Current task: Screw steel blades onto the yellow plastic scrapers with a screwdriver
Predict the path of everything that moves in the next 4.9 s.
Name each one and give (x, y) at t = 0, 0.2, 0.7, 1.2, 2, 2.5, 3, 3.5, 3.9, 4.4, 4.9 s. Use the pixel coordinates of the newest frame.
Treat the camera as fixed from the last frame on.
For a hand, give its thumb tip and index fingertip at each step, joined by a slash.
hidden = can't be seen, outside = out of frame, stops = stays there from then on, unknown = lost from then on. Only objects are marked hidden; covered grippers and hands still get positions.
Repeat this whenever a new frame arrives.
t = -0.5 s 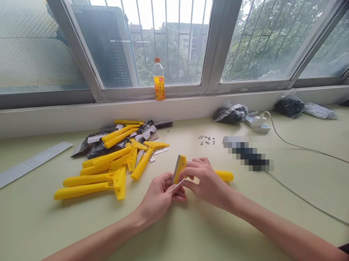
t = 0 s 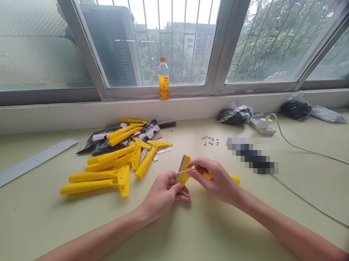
yellow plastic scraper with steel blade: (197, 171) (193, 167) (185, 155) (182, 152) (183, 153) (183, 153) (182, 152) (183, 152) (182, 152) stops
thin screwdriver: (195, 169) (206, 160) (194, 172) (193, 180) (192, 177) (194, 178) (193, 177) (194, 175) (194, 175) (195, 171) (195, 172)
left hand: (190, 182)/(186, 183) (185, 176)/(182, 177) (178, 167)/(176, 167) (176, 166)/(173, 168) (176, 168)/(174, 170) (176, 170)/(173, 171) (176, 168)/(172, 169) (177, 169)/(175, 169) (178, 169)/(174, 169) (178, 169)/(175, 169) (174, 168)/(173, 168)
right hand: (190, 170)/(188, 170) (206, 166)/(196, 159) (197, 179)/(187, 171) (199, 187)/(187, 177) (196, 184)/(187, 178) (197, 181)/(201, 189) (193, 179)/(200, 190) (192, 176)/(202, 188) (193, 178)/(200, 188) (196, 172)/(203, 184) (197, 173)/(198, 180)

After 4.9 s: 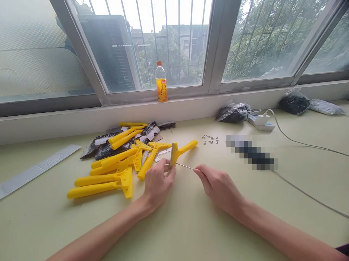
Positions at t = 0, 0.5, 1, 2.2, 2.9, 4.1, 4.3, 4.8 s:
yellow plastic scraper with steel blade: (181, 151) (181, 151) (180, 150) (178, 150) (177, 151) (180, 166) (180, 168) (187, 176)
thin screwdriver: (196, 170) (197, 172) (196, 171) (195, 172) (195, 174) (205, 180) (205, 184) (215, 200)
left hand: (176, 168)/(175, 167) (175, 167)/(174, 167) (174, 166)/(173, 166) (174, 166)/(173, 167) (177, 168)/(173, 169) (189, 196)/(191, 168) (191, 198)/(192, 172) (197, 215)/(199, 189)
right hand: (198, 171)/(199, 178) (194, 174)/(200, 180) (195, 173)/(198, 178) (195, 174)/(201, 184) (193, 174)/(200, 182) (208, 182)/(207, 186) (212, 183)/(208, 186) (217, 197)/(221, 214)

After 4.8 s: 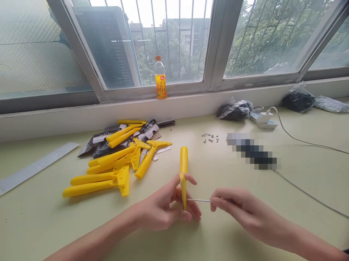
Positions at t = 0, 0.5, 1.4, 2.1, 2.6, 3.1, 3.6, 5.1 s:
yellow plastic scraper with steel blade: (184, 176) (184, 179) (181, 175) (186, 167) (184, 179) (186, 186) (182, 184) (192, 199)
thin screwdriver: (213, 201) (213, 199) (210, 200) (215, 200) (219, 199) (214, 204) (210, 208) hidden
left hand: (193, 217)/(196, 190) (194, 212)/(194, 182) (189, 207)/(193, 178) (193, 224)/(201, 192) (192, 212)/(203, 178) (197, 245)/(206, 197) (203, 226)/(199, 188) outside/(204, 204)
right hand: (215, 198)/(218, 215) (217, 202)/(216, 203) (222, 213)/(210, 205) unknown

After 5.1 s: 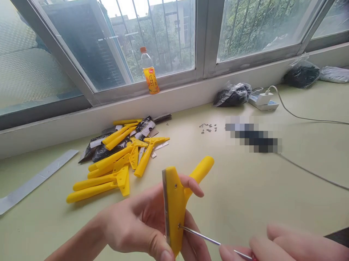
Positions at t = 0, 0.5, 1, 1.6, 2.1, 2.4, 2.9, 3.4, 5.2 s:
yellow plastic scraper with steel blade: (184, 196) (178, 195) (173, 180) (185, 179) (179, 175) (175, 169) (182, 180) (180, 183) (167, 180)
thin screwdriver: hidden hidden (221, 216) (209, 190) (204, 190) (213, 189) (221, 207) (216, 200) (222, 200)
left hand: outside/(197, 199) outside/(204, 208) (174, 255)/(197, 207) (190, 204)/(207, 198) (180, 206)/(193, 206) (189, 210)/(188, 185) (195, 234)/(196, 201) (183, 217)/(202, 216) (189, 221)/(191, 197)

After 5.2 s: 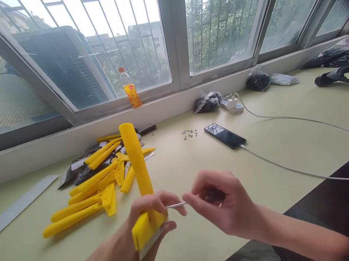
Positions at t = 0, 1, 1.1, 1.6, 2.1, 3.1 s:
yellow plastic scraper with steel blade: (145, 191) (156, 195) (154, 195) (163, 213) (161, 220) (161, 210)
thin screwdriver: (193, 201) (190, 210) (188, 209) hidden hidden (182, 190)
left hand: (167, 227)/(166, 203) (172, 245)/(173, 199) (171, 240)/(171, 196) outside/(182, 228) outside/(179, 236) outside/(185, 189)
right hand: (187, 204)/(200, 210) (186, 214)/(196, 224) (182, 210)/(194, 220) (185, 223)/(196, 233) (194, 218)/(200, 224) (190, 199)/(187, 200)

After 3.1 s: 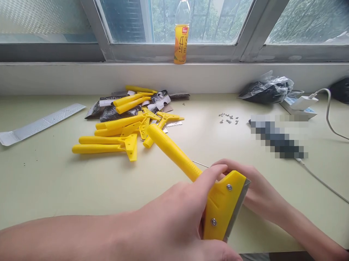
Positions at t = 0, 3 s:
yellow plastic scraper with steel blade: (201, 180) (214, 179)
left hand: outside/(239, 172) (185, 161)/(210, 176)

